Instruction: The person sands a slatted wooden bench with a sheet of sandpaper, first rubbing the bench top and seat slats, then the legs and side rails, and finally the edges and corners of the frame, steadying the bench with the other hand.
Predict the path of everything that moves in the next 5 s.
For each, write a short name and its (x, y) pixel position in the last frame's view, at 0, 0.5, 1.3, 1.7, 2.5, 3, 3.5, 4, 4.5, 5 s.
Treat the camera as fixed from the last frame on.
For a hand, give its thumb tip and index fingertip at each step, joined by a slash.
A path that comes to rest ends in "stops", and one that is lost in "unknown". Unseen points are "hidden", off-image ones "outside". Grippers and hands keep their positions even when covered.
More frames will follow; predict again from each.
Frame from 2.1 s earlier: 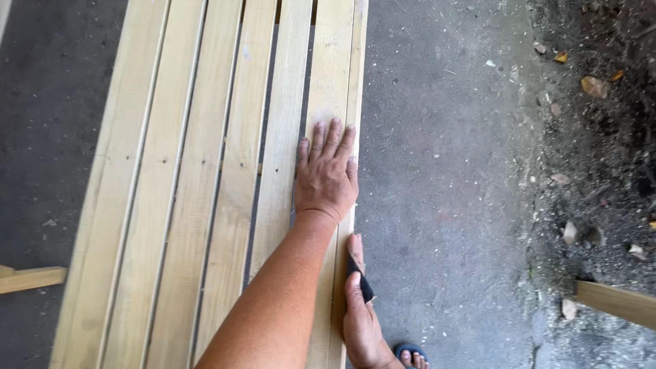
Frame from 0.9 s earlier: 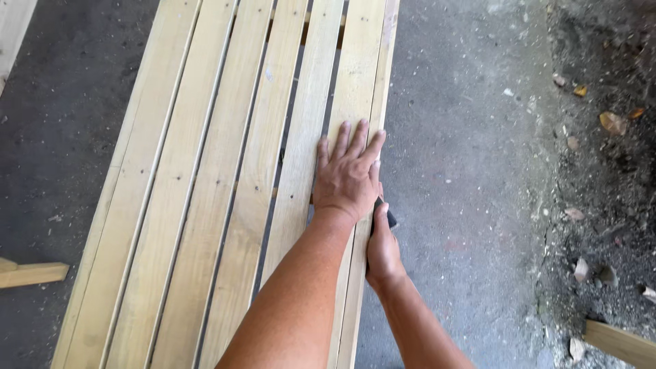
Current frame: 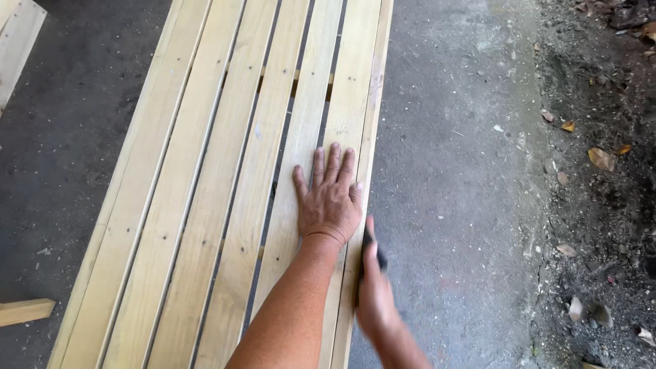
black sandpaper sheet: (372, 255) (375, 250) (383, 232) (382, 222) (387, 174) (387, 162) (387, 150) (389, 141) (391, 132) (387, 166)
left hand: (358, 183)/(349, 149) (359, 188)/(350, 151) (379, 159)/(376, 122) (382, 134)/(379, 99) (375, 92)/(367, 61) (375, 83)/(366, 52) (376, 87)/(366, 56) stops
right hand: (373, 241)/(367, 220) (374, 226)/(369, 203) (384, 212)/(381, 191) (384, 200)/(381, 179) (386, 162)/(381, 147) (388, 141)/(385, 129) (383, 130)/(383, 125) (385, 132)/(383, 120) (389, 129)/(377, 123) (386, 137)/(378, 132)

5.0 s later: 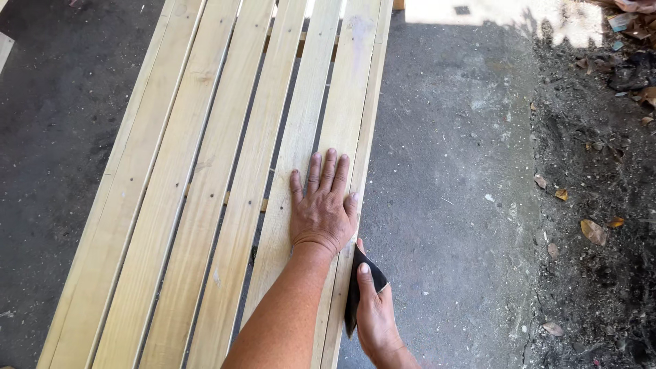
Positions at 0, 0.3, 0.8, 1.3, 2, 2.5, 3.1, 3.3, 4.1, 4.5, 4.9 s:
black sandpaper sheet: (366, 277) (364, 268) (365, 280) (361, 262) (371, 198) (379, 197) (382, 184) (380, 205) (381, 184) (381, 188) (383, 172)
left hand: (355, 192)/(344, 155) (355, 191)/(344, 154) (355, 192)/(345, 155) (353, 192)/(345, 157) (349, 166)/(354, 137) (362, 121)/(369, 96) (363, 123)/(370, 95) (362, 123)/(370, 95) (365, 126)/(369, 97) (368, 116)/(374, 87) (369, 117)/(374, 88)
right hand: (365, 248)/(358, 230) (363, 252)/(359, 233) (368, 250)/(356, 231) (355, 242)/(362, 215) (367, 198)/(370, 173) (375, 177)/(376, 161) (379, 173)/(365, 172) (381, 180)/(367, 180) (378, 169)/(367, 164) (380, 171)/(371, 166) (380, 161)/(367, 163)

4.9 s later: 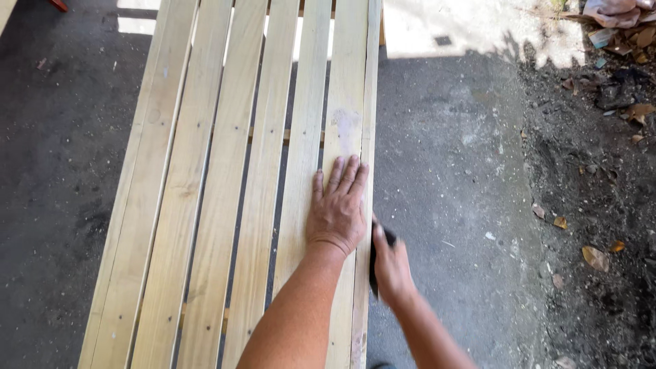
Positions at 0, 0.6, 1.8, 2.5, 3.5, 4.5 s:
black sandpaper sheet: (381, 241) (383, 257) (371, 287) (383, 209) (383, 179) (380, 193)
left hand: (362, 195)/(363, 162) (362, 195)/(366, 161) (350, 170)/(349, 139) (360, 157)/(352, 122) (360, 132)/(353, 101) (353, 128)/(341, 96)
right hand: (377, 232)/(363, 229) (378, 236)/(379, 216) (367, 255)/(379, 223) (386, 214)/(374, 200) (380, 178)/(380, 158) (373, 182)/(377, 158)

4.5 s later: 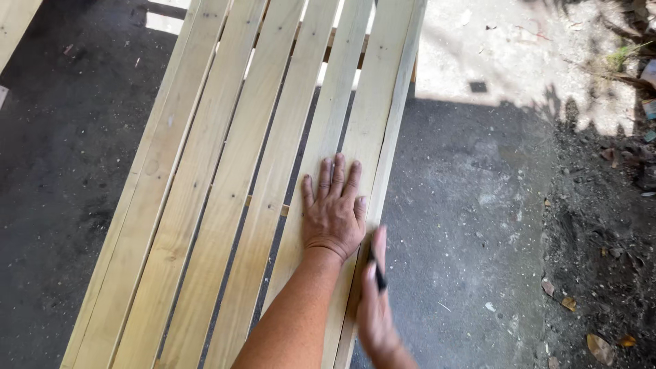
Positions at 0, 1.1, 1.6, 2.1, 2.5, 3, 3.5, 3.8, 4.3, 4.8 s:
black sandpaper sheet: (378, 276) (375, 262) (390, 235) (386, 250) (390, 229) (400, 170) (402, 162) (406, 138) (406, 145) (406, 133)
left hand: (362, 196)/(355, 159) (362, 197)/(358, 161) (362, 196)/(357, 158) (363, 193)/(358, 155) (375, 183)/(369, 143) (392, 117)/(379, 81) (392, 114)/(378, 77) (386, 117)/(378, 80) (384, 115)/(380, 81) (394, 67)/(392, 37)
right hand: (372, 265)/(382, 232) (367, 246)/(379, 217) (389, 236)/(378, 216) (384, 254)/(381, 228) (386, 222)/(382, 207) (399, 168)/(378, 160) (403, 155)/(390, 145) (404, 137)/(391, 127) (401, 139)/(403, 128) (404, 117)/(409, 102)

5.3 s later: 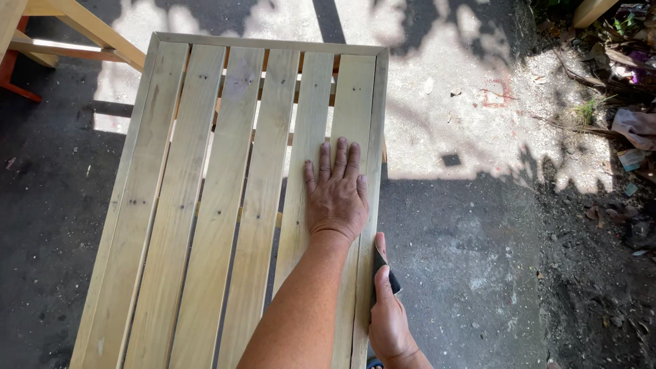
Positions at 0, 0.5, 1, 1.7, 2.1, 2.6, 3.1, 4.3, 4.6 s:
black sandpaper sheet: (385, 275) (390, 227) (391, 193) (387, 205) (388, 209) (391, 185) (390, 144) (391, 126) (392, 134)
left hand: (361, 176)/(354, 142) (365, 176)/(355, 139) (371, 145)/(361, 112) (371, 147)/(362, 114) (371, 144)/(365, 112) (357, 122)/(335, 90) (361, 124)/(339, 91) (363, 123)/(343, 90) (363, 125)/(345, 91)
right hand: (385, 251)/(377, 225) (390, 213)/(378, 194) (391, 189)/(374, 175) (391, 184)/(379, 168) (389, 190)/(380, 174) (392, 166)/(379, 153) (391, 135)/(372, 129) (391, 116)/(370, 113) (395, 111)/(384, 104)

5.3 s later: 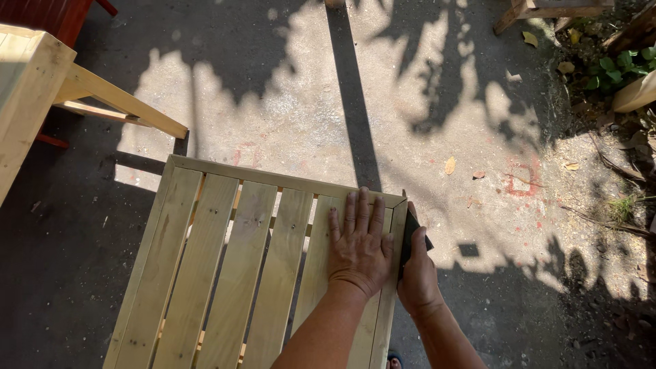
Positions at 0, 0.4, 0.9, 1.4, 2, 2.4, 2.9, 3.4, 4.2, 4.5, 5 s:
black sandpaper sheet: (414, 234) (416, 221) (413, 244) (414, 230) (408, 202) (383, 187) (367, 185) (315, 171) (218, 181) (232, 180) (220, 165)
left hand: (389, 236)/(376, 197) (389, 234)/(380, 194) (392, 234)/(379, 196) (393, 237)/(379, 199) (388, 237)/(375, 199) (331, 227)/(299, 208) (317, 217)/(283, 204) (240, 198)/(207, 195) (221, 208)/(195, 205) (225, 208)/(191, 205) (227, 207)/(192, 200)
right hand: (422, 225)/(398, 209) (424, 214)/(399, 200) (417, 230)/(405, 206) (415, 216)/(405, 199) (414, 189)/(390, 187) (357, 216)/(344, 185) (351, 228)/(329, 195) (311, 215)/(283, 187) (226, 198)/(203, 182) (238, 195)/(211, 183) (208, 164)/(202, 172)

